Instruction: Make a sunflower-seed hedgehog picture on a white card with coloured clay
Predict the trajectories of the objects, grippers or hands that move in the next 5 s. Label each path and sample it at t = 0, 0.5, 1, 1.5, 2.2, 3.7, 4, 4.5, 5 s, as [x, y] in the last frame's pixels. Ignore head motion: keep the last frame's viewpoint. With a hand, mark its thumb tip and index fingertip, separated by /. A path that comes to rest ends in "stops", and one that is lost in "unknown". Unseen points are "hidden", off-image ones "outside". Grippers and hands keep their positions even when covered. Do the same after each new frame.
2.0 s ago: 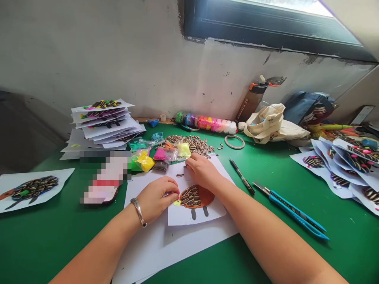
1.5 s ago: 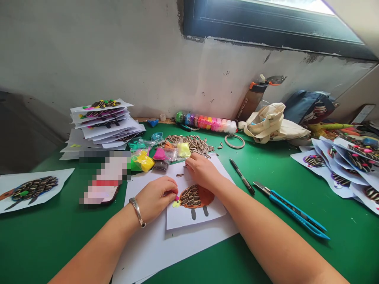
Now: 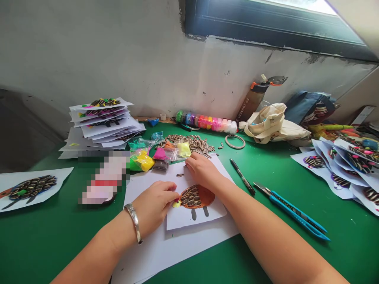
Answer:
striped sunflower seed: hidden hidden hidden hidden hidden [188, 160] [202, 183] [199, 188] [198, 190]
left hand: [173, 197]/[181, 201] [167, 198]/[181, 199] [167, 198]/[180, 201] [173, 197]/[180, 202] [173, 194]/[179, 201] [174, 190]/[177, 200] [174, 189]/[177, 198] [177, 189]/[184, 185] [173, 191]/[183, 189]
right hand: [188, 165]/[190, 169] [188, 164]/[190, 169] [188, 165]/[190, 169] [191, 165]/[189, 169] [187, 166]/[187, 170] [194, 162]/[187, 163] [205, 180]/[201, 183] [206, 186]/[199, 187] [204, 188]/[201, 192]

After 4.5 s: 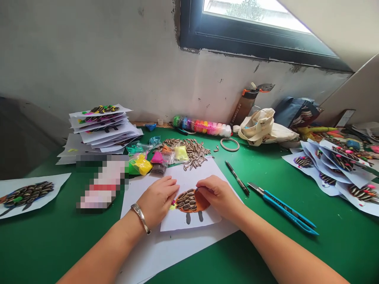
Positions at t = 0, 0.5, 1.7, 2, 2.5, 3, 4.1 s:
white card with hedgehog picture: [190, 201] [190, 202] [190, 202] [189, 201] [189, 203] [187, 195] [185, 195]
left hand: [175, 191]/[181, 188] [170, 194]/[181, 191] [167, 197]/[179, 191] [166, 197]/[179, 190] [162, 200]/[177, 191] [166, 193]/[179, 185] [167, 194]/[181, 185]
right hand: [202, 188]/[196, 189] [201, 189]/[198, 194] [211, 190]/[210, 193] [210, 187]/[207, 190] [208, 187]/[203, 178] [206, 183]/[196, 181] [200, 193]/[194, 193]

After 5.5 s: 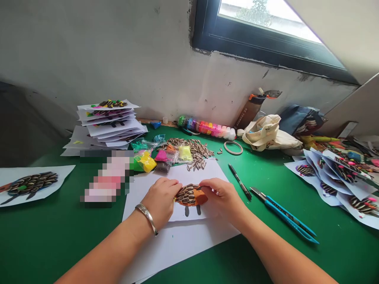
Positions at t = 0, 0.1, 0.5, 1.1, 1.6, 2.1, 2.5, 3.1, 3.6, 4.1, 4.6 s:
striped sunflower seed: hidden hidden hidden hidden hidden hidden hidden [194, 166] [196, 192] [195, 194] [195, 196]
right hand: [205, 188]/[198, 190] [203, 188]/[197, 190] [200, 189]/[198, 194] [201, 189]/[201, 194] [203, 188]/[202, 196] [205, 186]/[202, 192] [194, 168]/[191, 172] [199, 163]/[196, 166] [202, 192]/[196, 195] [200, 194]/[197, 198] [198, 193]/[196, 199]

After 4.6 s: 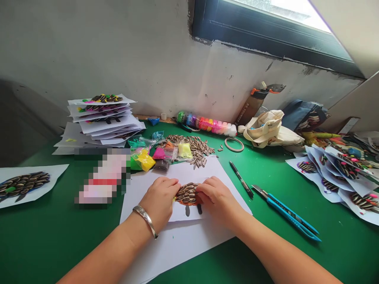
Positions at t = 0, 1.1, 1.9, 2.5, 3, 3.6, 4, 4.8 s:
striped sunflower seed: hidden hidden hidden [196, 161] [199, 193] [197, 197] stops
right hand: [199, 192]/[196, 198] [206, 189]/[205, 197] [198, 162]/[195, 166] [203, 163]/[201, 167] [207, 195]/[198, 195] [203, 195]/[199, 200] stops

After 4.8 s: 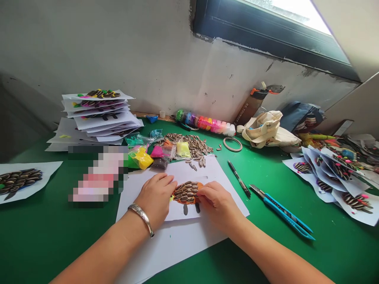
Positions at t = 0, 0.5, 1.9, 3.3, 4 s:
striped sunflower seed: hidden hidden [190, 164] [197, 200] [198, 200]
right hand: [202, 195]/[195, 199] [203, 195]/[200, 198] [196, 166]/[192, 169] [203, 202]/[197, 204] [206, 200]/[203, 206]

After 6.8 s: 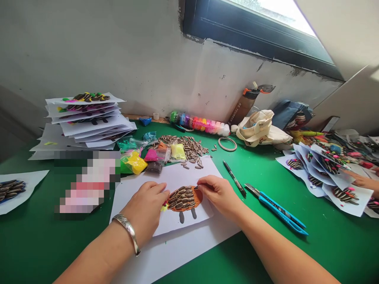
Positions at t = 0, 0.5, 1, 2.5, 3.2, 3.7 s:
striped sunflower seed: hidden hidden hidden [196, 169] [193, 166] [198, 191]
right hand: [202, 187]/[196, 187] [201, 187]/[195, 191] [205, 187]/[200, 189] [205, 172]/[202, 175] [199, 168]/[195, 169] [204, 191]/[198, 193]

